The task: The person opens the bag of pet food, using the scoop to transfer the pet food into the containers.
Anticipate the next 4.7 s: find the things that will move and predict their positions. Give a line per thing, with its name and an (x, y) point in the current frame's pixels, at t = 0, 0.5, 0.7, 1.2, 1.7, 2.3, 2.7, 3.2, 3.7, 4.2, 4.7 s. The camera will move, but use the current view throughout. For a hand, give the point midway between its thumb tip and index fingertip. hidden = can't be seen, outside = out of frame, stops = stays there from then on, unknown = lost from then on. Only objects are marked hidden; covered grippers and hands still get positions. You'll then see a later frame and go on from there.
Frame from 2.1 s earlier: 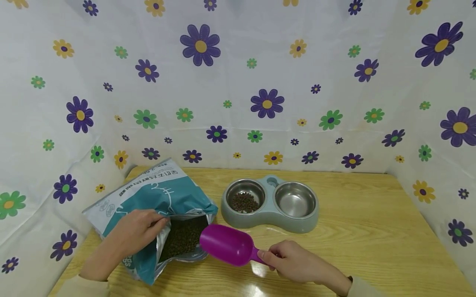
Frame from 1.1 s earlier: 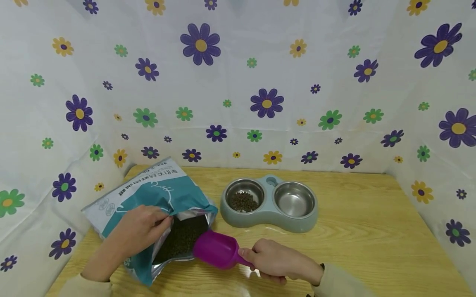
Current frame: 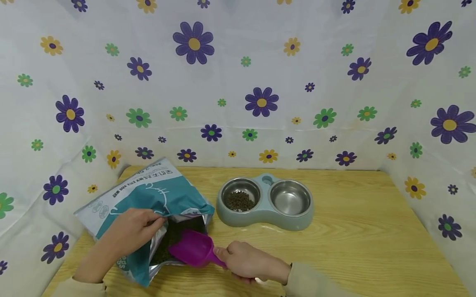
purple plastic scoop: (196, 250) (196, 250) (194, 248) (194, 246) (204, 248) (233, 231) (255, 208) (257, 197) (258, 195) (258, 194) (256, 192)
right hand: (215, 255) (216, 258) (212, 256) (214, 257) (229, 260) (255, 248) (269, 228) (274, 209) (273, 203) (271, 199) (266, 196)

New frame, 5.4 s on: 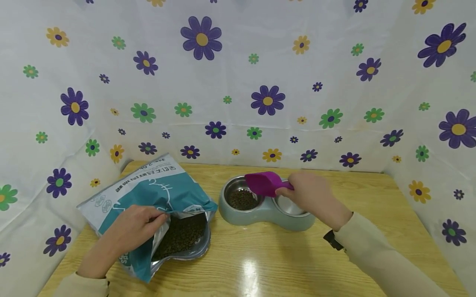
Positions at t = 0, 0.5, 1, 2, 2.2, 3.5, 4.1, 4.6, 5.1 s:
purple plastic scoop: (266, 184) (266, 195) (251, 234) (226, 247) (221, 249) (198, 247) (196, 245) (204, 248) (218, 241)
right hand: (276, 193) (289, 207) (278, 241) (247, 249) (242, 248) (218, 251) (220, 256) (230, 257) (245, 253)

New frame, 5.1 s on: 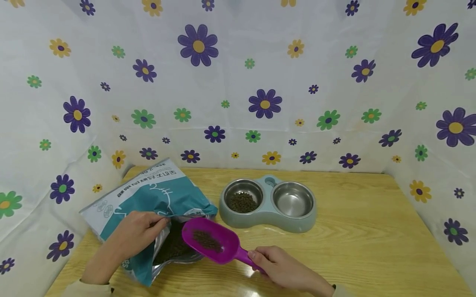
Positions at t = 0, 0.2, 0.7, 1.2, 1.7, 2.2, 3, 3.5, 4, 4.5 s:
purple plastic scoop: (217, 243) (226, 235) (259, 211) (266, 201) (263, 197) (266, 197) (269, 191) (266, 187) (268, 191) (269, 207)
right hand: (244, 255) (253, 249) (278, 226) (283, 211) (283, 202) (282, 196) (277, 181) (275, 184) (284, 196) (285, 223)

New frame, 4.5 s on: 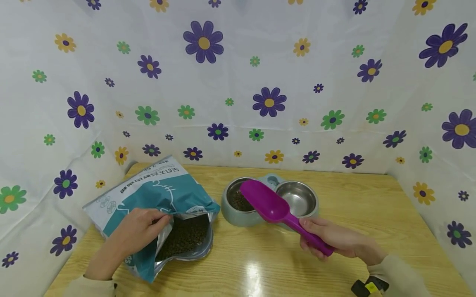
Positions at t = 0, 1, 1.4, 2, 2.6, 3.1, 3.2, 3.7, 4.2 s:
purple plastic scoop: (272, 206) (219, 244) (212, 244) (203, 244) (209, 245) (213, 240) (216, 240) (241, 225) (275, 206)
right hand: (288, 223) (239, 249) (227, 244) (222, 249) (230, 252) (238, 251) (242, 251) (266, 241) (290, 221)

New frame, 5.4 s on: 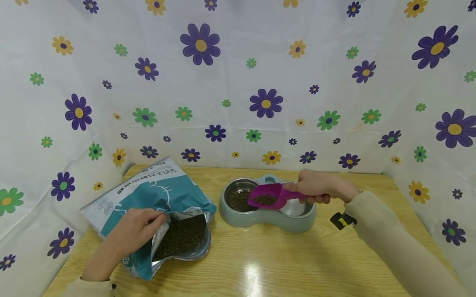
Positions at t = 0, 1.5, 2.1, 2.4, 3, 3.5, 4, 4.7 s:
purple plastic scoop: (271, 196) (263, 184) (259, 197) (249, 218) (227, 239) (217, 246) (200, 247) (192, 241)
right hand: (284, 193) (268, 187) (279, 203) (275, 222) (250, 236) (234, 239) (221, 245) (210, 251)

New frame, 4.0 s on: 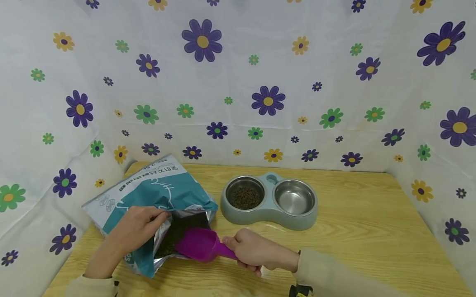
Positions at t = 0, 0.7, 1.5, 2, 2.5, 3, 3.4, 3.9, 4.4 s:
purple plastic scoop: (202, 245) (193, 238) (203, 239) (207, 244) (209, 241) (234, 236) (264, 211) (273, 196) (271, 190)
right hand: (222, 243) (211, 249) (225, 251) (228, 254) (231, 251) (259, 250) (283, 226) (292, 206) (284, 195)

